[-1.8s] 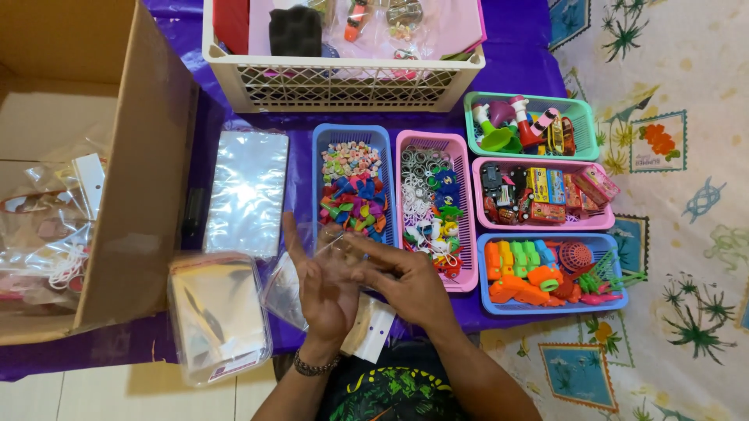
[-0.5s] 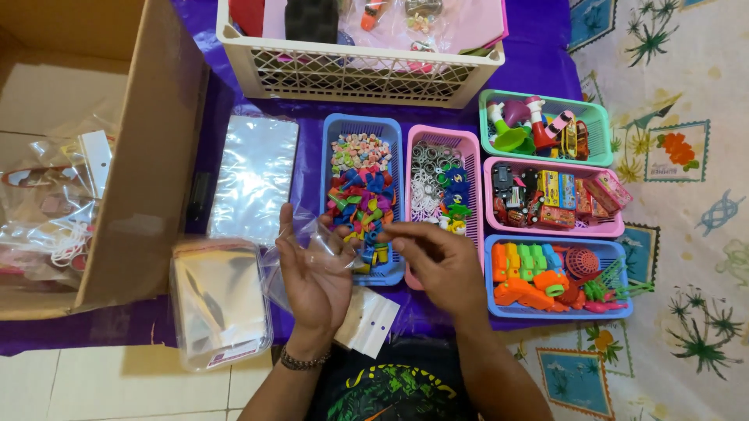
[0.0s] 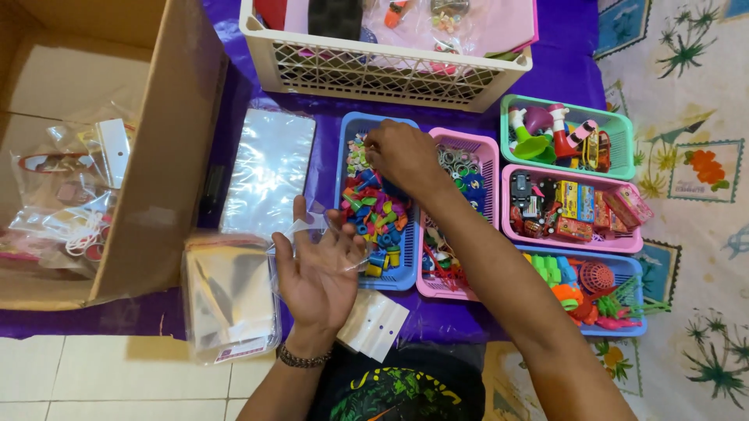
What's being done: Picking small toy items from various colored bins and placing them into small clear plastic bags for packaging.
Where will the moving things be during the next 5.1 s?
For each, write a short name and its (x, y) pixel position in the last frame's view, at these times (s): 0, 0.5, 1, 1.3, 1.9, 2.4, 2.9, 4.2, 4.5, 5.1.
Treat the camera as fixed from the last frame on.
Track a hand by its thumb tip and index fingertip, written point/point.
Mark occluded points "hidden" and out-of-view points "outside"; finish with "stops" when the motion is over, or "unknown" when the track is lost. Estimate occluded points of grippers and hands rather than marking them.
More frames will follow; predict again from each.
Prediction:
tiny pink and white bead: hidden (379, 157) (367, 251) hidden hidden hidden hidden hidden hidden hidden
tiny green bead: hidden hidden hidden hidden hidden (392, 159) (368, 253) (316, 227) (317, 228) (322, 228)
tiny pale pink bead: hidden hidden hidden hidden hidden hidden hidden (390, 179) (390, 224) hidden
left hand: (273, 236)/(301, 198) (272, 234)/(302, 198) (281, 238)/(304, 200) (281, 238)/(309, 207) (284, 239)/(308, 205) (286, 237)/(311, 204) (285, 237)/(312, 204) (279, 235)/(306, 206) (281, 236)/(307, 205) (290, 235)/(313, 206)
right hand: (369, 156)/(370, 151) (380, 159)/(376, 146) (372, 257)/(367, 247) (382, 225)/(380, 213) (364, 163)/(363, 157) (390, 161)/(388, 155) (371, 254)/(371, 243) (392, 185)/(394, 179) (390, 226)/(390, 222) (395, 217)/(392, 211)

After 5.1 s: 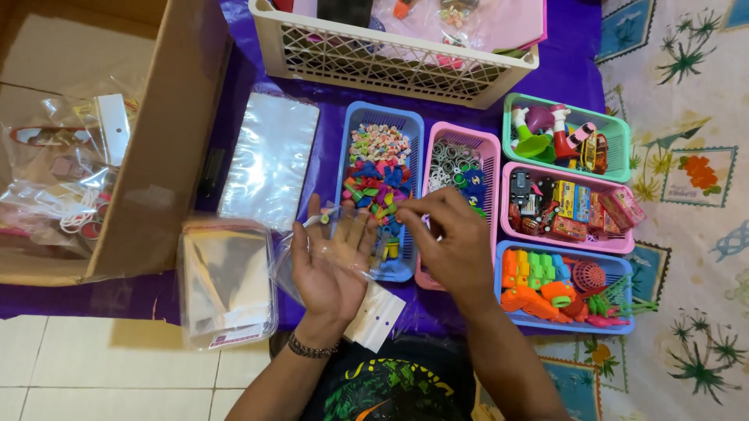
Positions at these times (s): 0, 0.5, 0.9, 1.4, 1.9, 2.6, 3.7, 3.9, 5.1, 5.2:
tiny green bead: (324, 218) (328, 217) (328, 218) (333, 219) (337, 219) (335, 220) (329, 218) (330, 218) (335, 217) (339, 218)
tiny peach and white bead: hidden hidden hidden (421, 176) (421, 228) hidden hidden hidden hidden hidden
left hand: (292, 223)/(315, 195) (296, 224)/(319, 196) (295, 225)/(320, 198) (300, 225)/(323, 198) (302, 227)/(329, 196) (307, 225)/(329, 199) (295, 226)/(320, 198) (296, 227)/(321, 199) (303, 223)/(328, 194) (308, 223)/(334, 195)
right hand: (400, 209)/(397, 203) (405, 148)/(406, 145) (402, 150)/(403, 147) (426, 177)/(425, 169) (424, 227)/(427, 222) (391, 271)/(378, 251) (409, 144)/(410, 143) (407, 143)/(411, 140) (381, 261)/(376, 254) (375, 257)/(374, 250)

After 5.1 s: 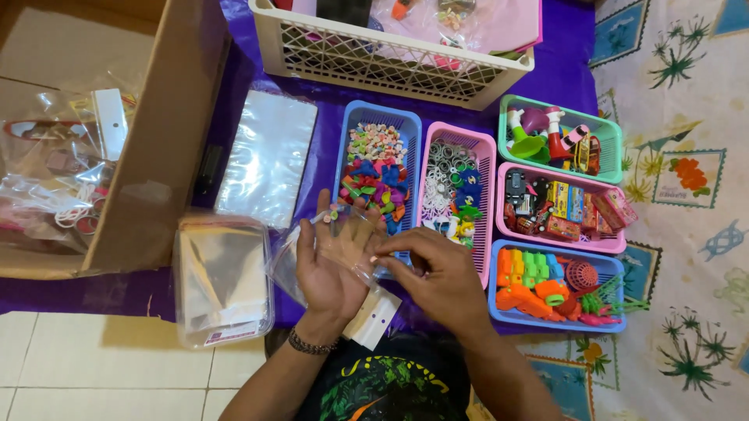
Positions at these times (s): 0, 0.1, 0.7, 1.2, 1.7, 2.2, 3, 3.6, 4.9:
tiny yellow and white bead: hidden hidden hidden hidden (386, 192) (372, 244) hidden hidden hidden
left hand: (301, 221)/(326, 192) (306, 220)/(332, 193) (308, 221)/(336, 195) (303, 222)/(329, 195) (300, 221)/(328, 192) (303, 221)/(329, 193) (299, 220)/(325, 192) (287, 223)/(312, 192) (293, 230)/(309, 196)
right hand: (379, 259)/(374, 251) (373, 254)/(373, 247) (382, 150)/(382, 146) (377, 154)/(379, 149) (391, 193)/(389, 187) (380, 250)/(376, 241) (360, 152)/(359, 150) (352, 159)/(356, 151) (400, 253)/(403, 248)

